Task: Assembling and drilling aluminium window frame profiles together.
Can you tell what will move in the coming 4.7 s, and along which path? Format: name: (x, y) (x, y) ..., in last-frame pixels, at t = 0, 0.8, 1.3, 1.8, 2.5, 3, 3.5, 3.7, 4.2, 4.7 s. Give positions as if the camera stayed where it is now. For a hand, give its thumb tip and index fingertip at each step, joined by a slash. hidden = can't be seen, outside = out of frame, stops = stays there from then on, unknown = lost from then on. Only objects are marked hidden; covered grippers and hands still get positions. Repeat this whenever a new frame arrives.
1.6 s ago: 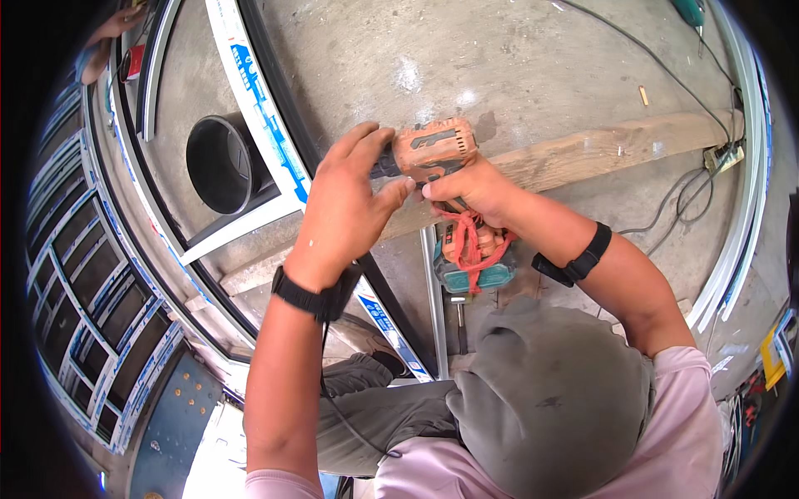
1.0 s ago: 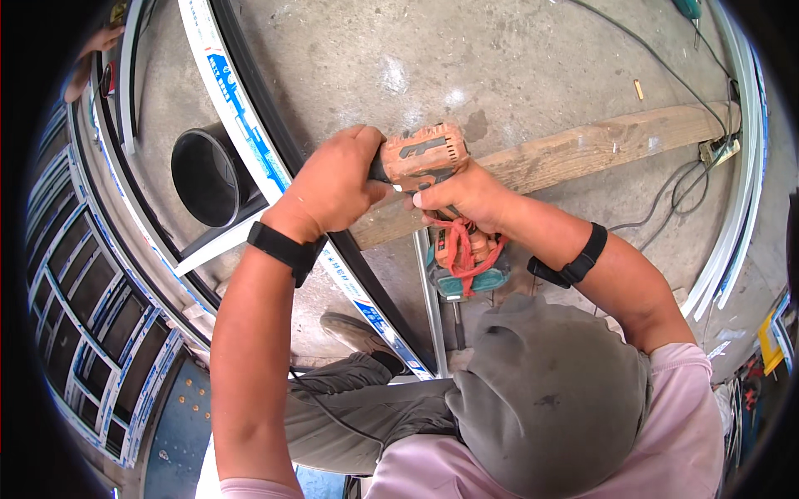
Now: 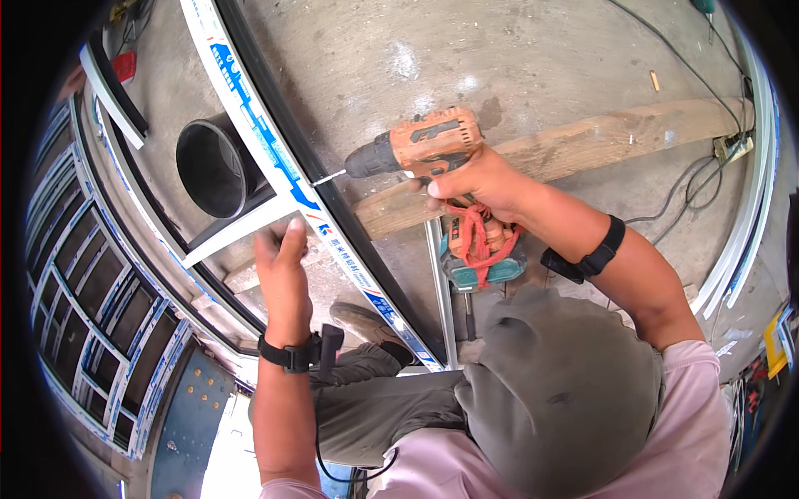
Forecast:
left hand: (295, 220)/(297, 222) (277, 198)/(298, 183) (284, 201)/(300, 188) (283, 202)/(300, 188) (283, 202)/(299, 187) (282, 203)/(299, 188) (283, 205)/(299, 190) (282, 206)/(300, 191) (281, 207)/(298, 191) (287, 199)/(302, 184)
right hand: (433, 188)/(413, 161) (439, 183)/(424, 162) (452, 178)/(439, 157) (448, 180)/(438, 155) (451, 174)/(440, 163) (442, 177)/(434, 168) (442, 173)/(434, 171) (439, 176)/(434, 176) (430, 177)/(423, 169) (433, 174)/(426, 166)

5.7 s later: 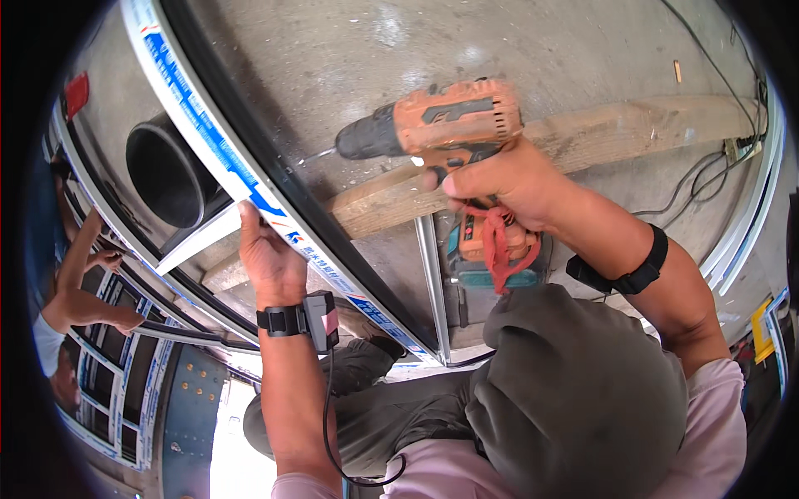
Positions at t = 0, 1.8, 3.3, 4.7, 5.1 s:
orange cordless drill with red strap: (469, 162) (372, 166) (441, 151) (444, 156) (452, 205)
left hand: (245, 205)/(260, 184) (236, 215)/(255, 197) (251, 204)/(273, 186) (262, 213)/(252, 181) (258, 225)/(254, 201)
right hand: (449, 182)/(427, 150) (419, 212)/(399, 180) (428, 172)/(407, 154) (428, 186)/(411, 157) (452, 235)/(430, 192)

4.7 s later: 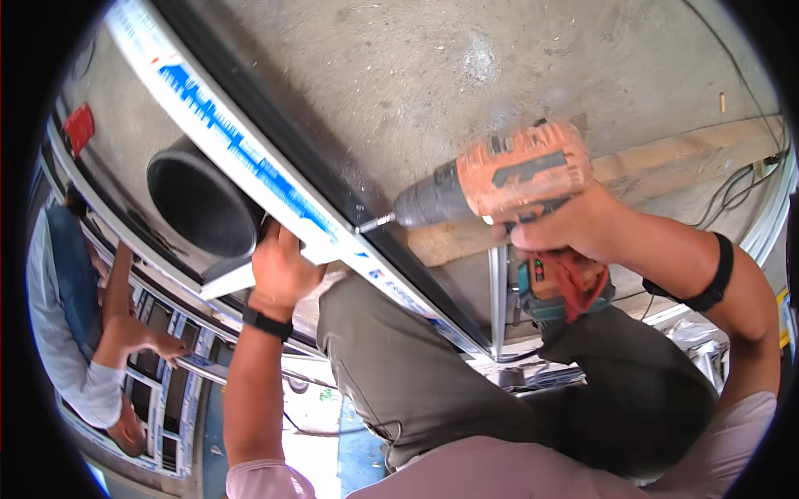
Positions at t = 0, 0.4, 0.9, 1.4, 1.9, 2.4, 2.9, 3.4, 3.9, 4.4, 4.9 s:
orange cordless drill with red strap: (531, 206) (538, 260) (550, 261) (552, 290) (546, 289) (529, 262) (539, 240) (559, 269) (565, 271) (552, 320) (547, 337)
left hand: (321, 244)/(308, 213) (320, 258)/(314, 234) (326, 290)/(313, 252) (321, 295)/(306, 255) (310, 284)/(293, 245) (325, 288)/(308, 244) (327, 280)/(308, 234) (336, 271)/(313, 221) (323, 263)/(324, 231) (322, 267)/(310, 234) (328, 275)/(312, 235)
right hand: (519, 237)/(496, 202) (539, 280)/(519, 241) (532, 244)/(509, 213) (513, 256)/(494, 222) (506, 264)/(489, 223) (525, 281)/(510, 226) (538, 274)/(525, 216) (555, 318)/(545, 255) (557, 301)/(542, 255) (564, 312)/(551, 271) (562, 309)/(549, 271)

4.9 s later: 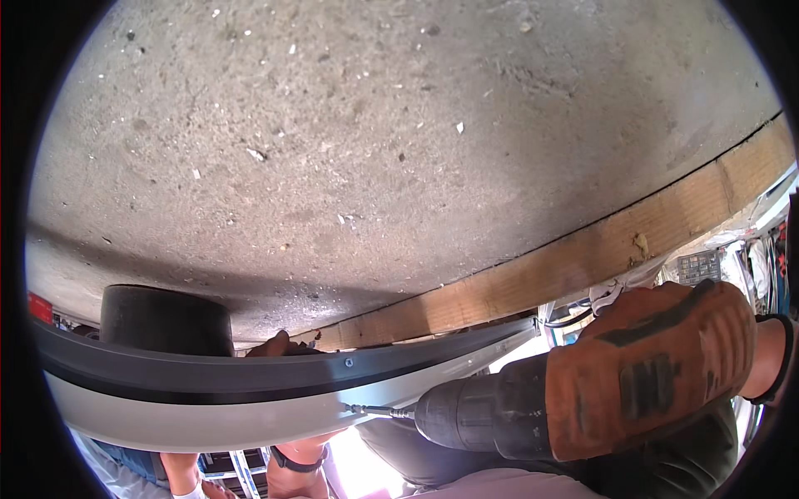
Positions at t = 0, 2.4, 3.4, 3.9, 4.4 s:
orange cordless drill with red strap: (618, 380) (753, 254) hidden hidden hidden
left hand: (340, 374)/(296, 341) (348, 323)/(306, 281) (345, 330)/(302, 289) unknown
right hand: (633, 337)/(616, 287) (732, 348)/(761, 238) unknown

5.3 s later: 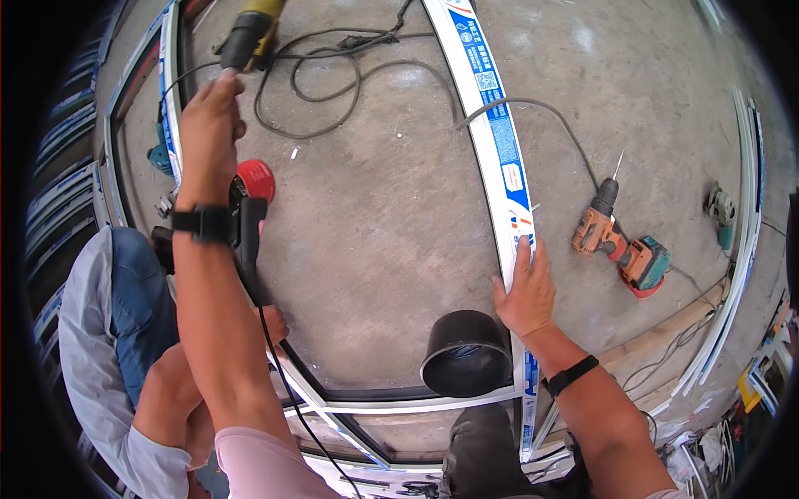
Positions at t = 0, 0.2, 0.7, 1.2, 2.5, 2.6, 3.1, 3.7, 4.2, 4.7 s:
yellow cordless drill: (256, 25) (258, 63) (432, 405) (613, 440) (596, 367) (595, 367) (597, 367) (596, 368) (604, 370) (599, 377)
left hand: (231, 73)/(243, 87) (179, 167)/(195, 175) outside (536, 464)/(517, 445) (484, 394)/(480, 384) (485, 394)/(482, 384) (489, 396)/(482, 384) (487, 396)/(479, 384) (488, 397)/(482, 383) (490, 403)/(492, 388)
right hand: (500, 281)/(526, 236) (499, 277)/(524, 231) (508, 320)/(542, 259) (607, 450)/(611, 434) (592, 386)/(583, 372) (590, 390)/(582, 371) (592, 387)/(584, 375) (593, 391)/(579, 378) (604, 402)/(593, 370) (601, 406)/(589, 394)

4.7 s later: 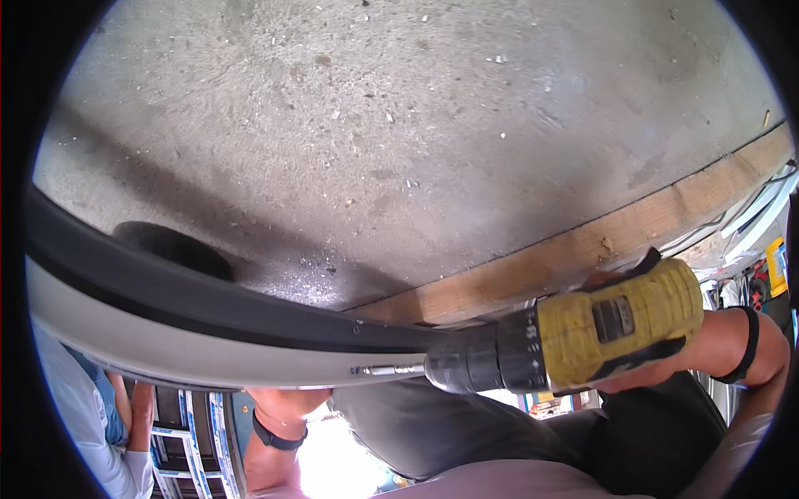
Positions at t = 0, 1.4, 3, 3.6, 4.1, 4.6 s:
yellow cordless drill: (593, 331) (608, 380) (576, 299) (715, 325) (631, 284) (606, 258)
left hand: (327, 354)/(311, 330) (326, 356)/(299, 321) (324, 390)/(311, 385) (391, 323)/(381, 328) (375, 484)/outside outside
right hand: (593, 386)/(562, 353) (585, 370)/(534, 321) (551, 329)/(533, 298) (683, 346)/(701, 291) (620, 275)/(640, 242) (600, 251)/(601, 212)

